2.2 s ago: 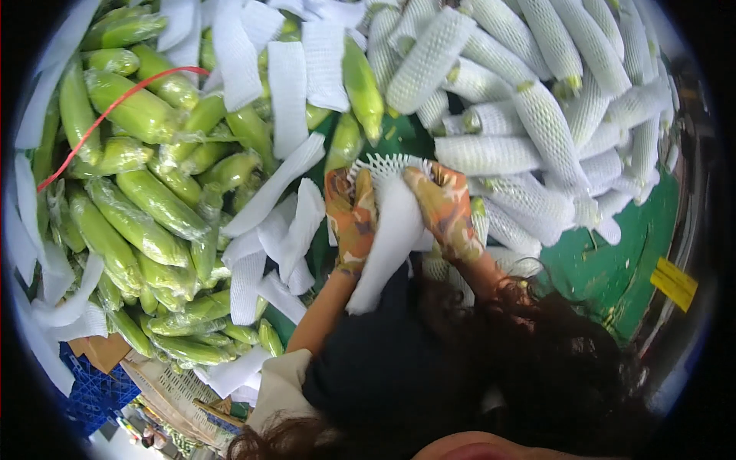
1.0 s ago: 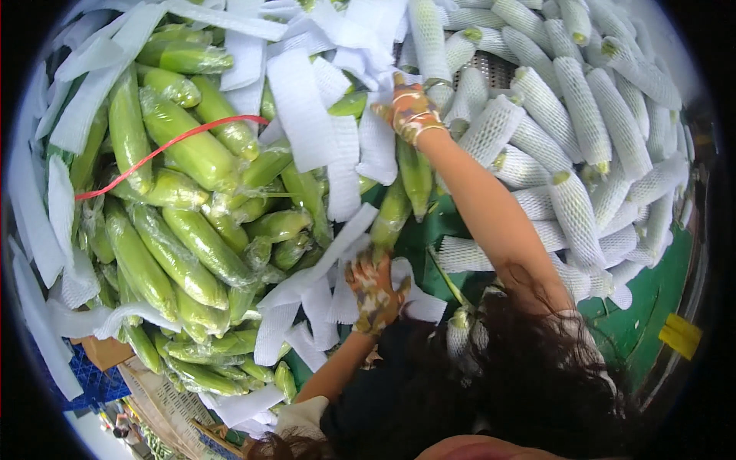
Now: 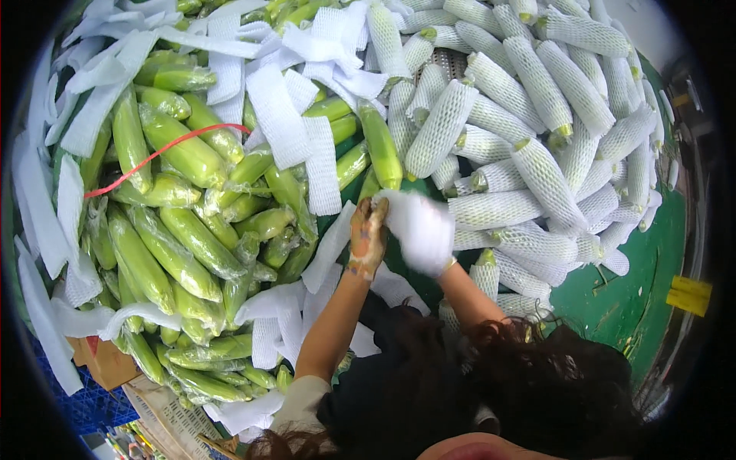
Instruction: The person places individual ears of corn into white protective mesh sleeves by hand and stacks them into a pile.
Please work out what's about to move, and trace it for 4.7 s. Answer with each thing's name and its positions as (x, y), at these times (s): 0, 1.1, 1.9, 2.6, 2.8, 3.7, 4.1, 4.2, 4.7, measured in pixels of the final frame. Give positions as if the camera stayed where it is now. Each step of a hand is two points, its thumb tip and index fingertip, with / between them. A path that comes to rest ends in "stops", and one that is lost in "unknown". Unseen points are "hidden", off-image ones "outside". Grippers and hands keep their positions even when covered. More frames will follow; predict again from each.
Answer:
white foam mesh sleeve: (416, 230) (412, 248) (458, 141) hidden hidden hidden hidden hidden hidden
plastic-wrapped ear of corn: (381, 146) hidden (462, 135) hidden hidden hidden hidden hidden hidden
white foam mesh sleeve: (329, 245) (329, 245) (329, 245) (354, 241) (458, 238) (392, 256) (384, 207) (398, 204) hidden
plastic-wrapped ear of corn: (369, 186) (369, 186) (369, 186) (369, 186) (369, 186) (377, 203) (380, 209) (400, 204) hidden
white foam mesh sleeve: (322, 164) (322, 164) (322, 164) (322, 164) (322, 164) (322, 164) (322, 164) (322, 164) (371, 134)
left hand: (377, 205)/(379, 199) (419, 261)/(400, 219) (399, 152)/(399, 146) (323, 243)/(322, 235) (340, 228)/(345, 224) (375, 233)/(374, 222) (351, 192)/(354, 190) (370, 184)/(368, 184) (363, 178)/(365, 180)
right hand: (410, 206)/(405, 205) (414, 211)/(408, 209) (454, 158)/(433, 146) (375, 205)/(376, 193) (422, 210)/(417, 208) (391, 218)/(403, 216) (387, 200)/(388, 195) (405, 203)/(402, 194) (362, 104)/(379, 88)

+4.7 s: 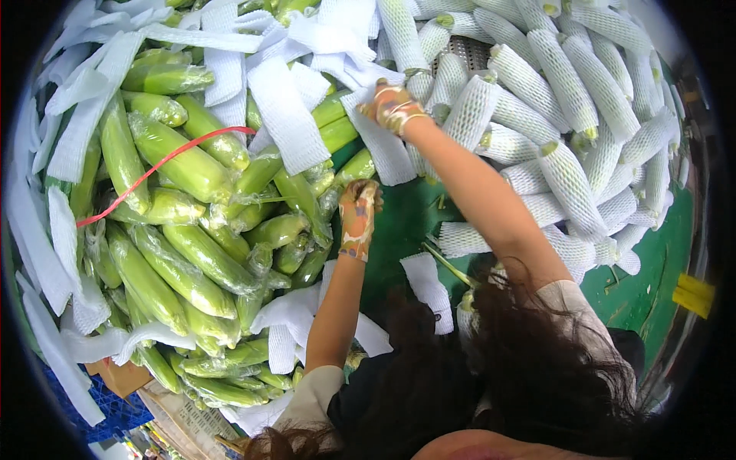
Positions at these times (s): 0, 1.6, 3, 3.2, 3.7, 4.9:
white foam mesh sleeve: (382, 138) (364, 166) hidden hidden hidden hidden
plastic-wrapped ear of corn: (354, 170) (377, 192) hidden hidden hidden hidden
white foam mesh sleeve: (427, 291) (427, 291) (427, 291) (433, 296) (419, 197) (320, 192)
plastic-wrapped ear of corn: hidden hidden hidden (393, 201) hidden (390, 224)
left hand: (372, 181)/(374, 182) (361, 193)/(373, 198) (390, 99)/(399, 82) (350, 189)/(351, 184) (370, 188)/(369, 173) (342, 182)/(334, 178)
right hand: (368, 100)/(385, 82) (421, 163)/(407, 171) (456, 157)/(468, 139) (417, 260)/(420, 248) (376, 179)/(375, 169) (350, 182)/(354, 180)

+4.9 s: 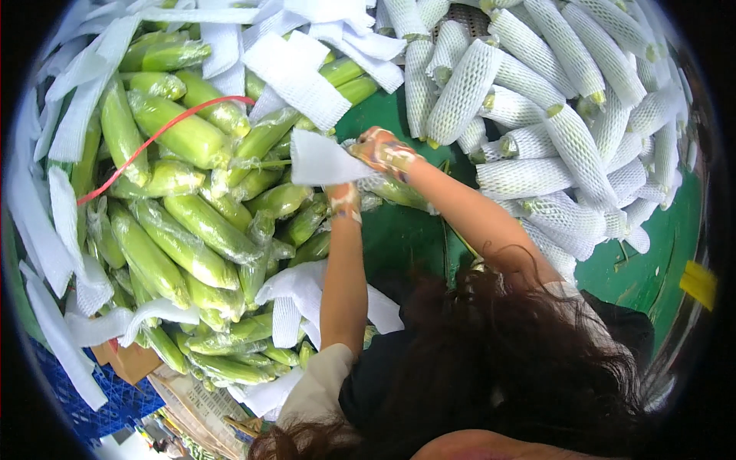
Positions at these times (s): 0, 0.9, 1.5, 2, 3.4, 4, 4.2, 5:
white foam mesh sleeve: (325, 159) outside hidden hidden hidden hidden hidden hidden
plastic-wrapped ear of corn: (397, 191) outside hidden hidden hidden hidden hidden hidden
white foam mesh sleeve: hidden (369, 51) (356, 86) (415, 205) hidden hidden hidden hidden
white foam mesh sleeve: (297, 80) (297, 80) (293, 81) (354, 163) hidden hidden hidden hidden
white foam mesh sleeve: hidden hidden hidden hidden (497, 76) (377, 16) (382, 205) (345, 81)
white foam mesh sleeve: hidden hidden hidden hidden (435, 180) (297, 97) (258, 275) (357, 248)
left hand: (348, 151)/(340, 148) (440, 67)/(432, 56) (362, 116)/(346, 93) (392, 213)/(390, 188) (376, 96)/(360, 79) (344, 31)/(347, 27) (305, 138)/(296, 110) (335, 75)/(360, 74)
right hand: (355, 148)/(359, 147) (547, 29)/(518, 10) (384, 97)/(377, 83) (429, 209)/(436, 203) (433, 86)/(424, 71) (404, 44)/(389, 43) (372, 136)/(364, 123) (391, 58)/(402, 50)

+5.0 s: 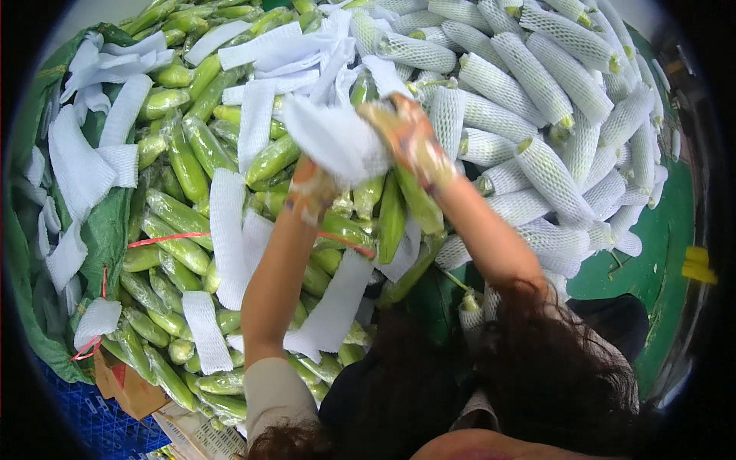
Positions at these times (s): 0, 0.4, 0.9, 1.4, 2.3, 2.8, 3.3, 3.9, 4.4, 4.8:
white foam mesh sleeve: (336, 138) (376, 115) (500, 111) hidden hidden hidden hidden hidden hidden hidden
plastic-wrapped ear of corn: hidden (376, 116) (507, 107) hidden hidden hidden hidden hidden hidden hidden
white foam mesh sleeve: hidden hidden hidden hidden (381, 139) (427, 65) (388, 62) (368, 79) (322, 129) (370, 142)
plastic-wrapped ear of corn: hidden hidden hidden hidden hidden hidden hidden (351, 136) (360, 140) (368, 144)
left hand: (327, 133)/(350, 128) (358, 111)/(358, 109) (447, 100)/(436, 97) (409, 74)/(399, 60) (371, 93)/(364, 70) (359, 78)/(363, 76) (391, 68)/(380, 63) (334, 73)/(333, 78) (339, 102)/(341, 97) (367, 150)/(367, 144)
right hand: (376, 115)/(386, 105) (392, 95)/(399, 91) (486, 120)/(455, 118) (484, 11)/(480, 9) (431, 91)/(417, 85) (395, 81)/(383, 71) (420, 75)/(420, 69) (373, 91)/(378, 84) (371, 89)/(373, 96) (395, 140)/(399, 142)

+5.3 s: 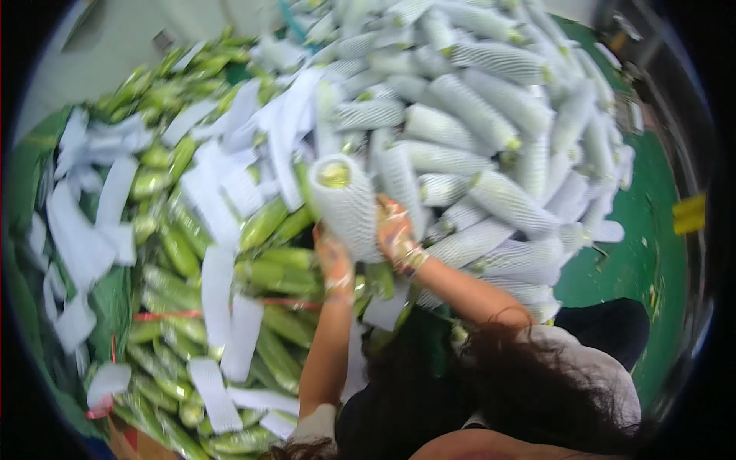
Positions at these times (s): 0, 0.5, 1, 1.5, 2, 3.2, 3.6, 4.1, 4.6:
white foam mesh sleeve: (346, 207) (425, 122) hidden hidden hidden hidden hidden hidden hidden
plastic-wrapped ear of corn: (344, 201) (425, 115) hidden hidden hidden hidden hidden hidden hidden
white foam mesh sleeve: hidden hidden (360, 51) (338, 75) (355, 237) (281, 222) (315, 154) (303, 152) hidden
plastic-wrapped ear of corn: hidden (309, 197) (309, 197) (309, 197) (309, 197) hidden (317, 169) (303, 152) hidden
left hand: (334, 236)/(329, 220) (398, 145)/(415, 137) (293, 201)/(292, 201) (276, 160)/(259, 152) (340, 223)/(339, 213) (323, 209)/(329, 194) (298, 171)/(297, 171) (301, 180)/(302, 172) (284, 186)/(277, 175)
right hand: (366, 211)/(364, 205) (448, 191)/(447, 182) (325, 111)/(329, 92) (358, 129)/(351, 122) (341, 193)/(340, 170) (325, 190)/(323, 186) (335, 171)/(336, 171) (327, 162)/(309, 169) (416, 26)/(396, 39)

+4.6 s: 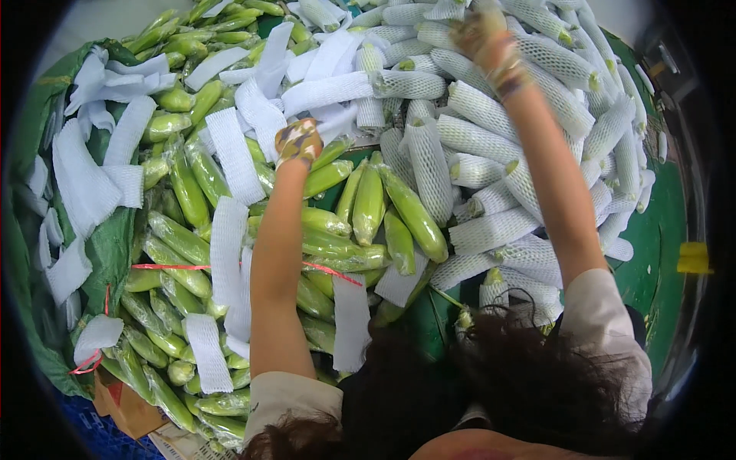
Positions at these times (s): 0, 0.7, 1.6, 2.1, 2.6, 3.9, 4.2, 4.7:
white foam mesh sleeve: hidden (466, 248) (338, 217) (363, 186) (500, 119) hidden hidden hidden
plastic-wrapped ear of corn: (368, 204) (368, 204) (362, 189) (360, 183) (502, 119) hidden hidden hidden
white foam mesh sleeve: hidden hidden hidden hidden hidden (373, 260) (365, 263) (362, 184)
plastic-wrapped ear of corn: hidden hidden hidden hidden hidden (378, 195) (378, 195) (370, 213)
left hand: (319, 139)/(313, 127) (437, 223)/(436, 216) (408, 242)/(401, 211) (363, 187)/(349, 176) (445, 103)/(433, 104) (373, 236)/(369, 222) (392, 261)/(397, 244) (383, 180)/(378, 163)
right hand: (484, 7)/(461, 14) (445, 226)/(440, 223) (390, 172)/(393, 174) (383, 178)/(387, 177) (494, 116)/(457, 104) (425, 243)/(413, 239) (403, 246)/(406, 235) (399, 180)/(400, 181)

